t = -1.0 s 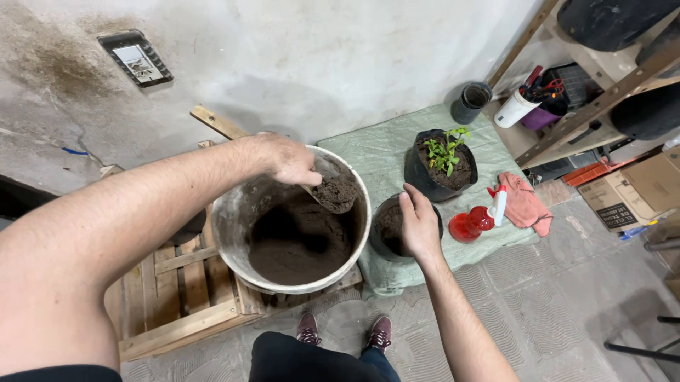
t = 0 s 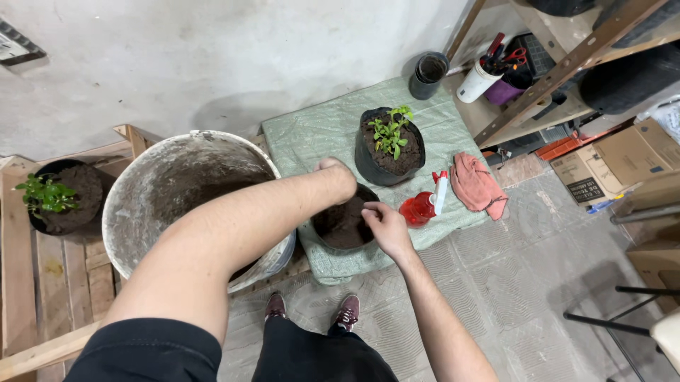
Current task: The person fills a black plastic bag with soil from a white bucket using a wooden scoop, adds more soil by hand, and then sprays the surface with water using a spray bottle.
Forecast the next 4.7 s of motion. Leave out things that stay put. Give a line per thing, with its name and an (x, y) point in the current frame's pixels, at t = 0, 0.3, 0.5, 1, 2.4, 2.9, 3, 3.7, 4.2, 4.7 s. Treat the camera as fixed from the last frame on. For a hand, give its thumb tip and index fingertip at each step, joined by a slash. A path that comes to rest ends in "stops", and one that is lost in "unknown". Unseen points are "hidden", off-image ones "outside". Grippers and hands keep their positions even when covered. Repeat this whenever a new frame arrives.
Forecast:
wooden scoop: (304, 193) (337, 202) (357, 207) (365, 203) (361, 205) (367, 179) (324, 189) (407, 196) (360, 207) (384, 194)
left hand: (331, 194)/(329, 185) (370, 203)/(357, 197) (364, 197)/(350, 202) (207, 236)/(206, 236) (213, 242)/(211, 247) (210, 243)/(209, 247) (211, 242)/(209, 247) (215, 244)/(214, 248) stops
right hand: (365, 209)/(365, 204) (344, 215)/(349, 200) (345, 210)/(351, 202) (361, 196)/(360, 196) (357, 199)/(358, 204) (381, 182)/(370, 168) (351, 203)/(339, 188) (406, 181)/(395, 178) (345, 202)/(346, 199) (377, 183)/(375, 183)

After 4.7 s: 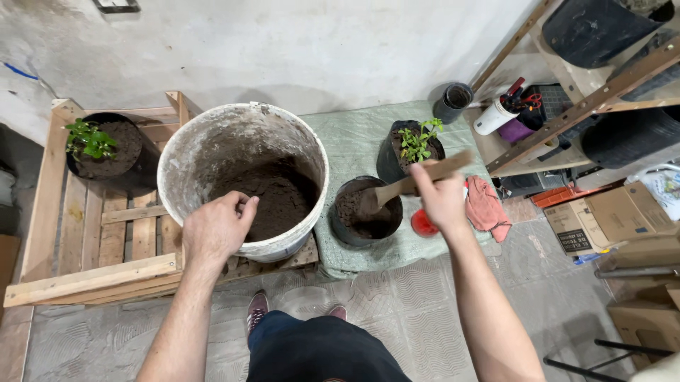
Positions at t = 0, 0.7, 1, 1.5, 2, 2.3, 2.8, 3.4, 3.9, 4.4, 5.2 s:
wooden scoop: (412, 184) (271, 202) (270, 211) (257, 211) (244, 202) (249, 198) (260, 196) (263, 195) (261, 199) stops
red spray bottle: (425, 221) (425, 221) (425, 221) (425, 221) (438, 221) (493, 203) (428, 212) (448, 203) (435, 257) (437, 255) (434, 265)
left hand: (254, 200)/(248, 207) (268, 214)/(259, 178) (268, 223)/(260, 216) (271, 219)/(250, 221) (258, 214)/(236, 224) (263, 210)/(243, 222) (266, 207)/(249, 213) (267, 213)/(251, 213) (269, 213)/(252, 215) stops
right hand: (408, 172)/(405, 173) (252, 201)/(249, 195) (285, 187)/(280, 173) (465, 189)/(474, 183) (439, 194)/(446, 207) (541, 158)/(525, 168) (428, 182)/(428, 154) (465, 167)/(454, 169) (403, 227)/(402, 222) (403, 232)/(403, 233) (398, 230)/(405, 234)

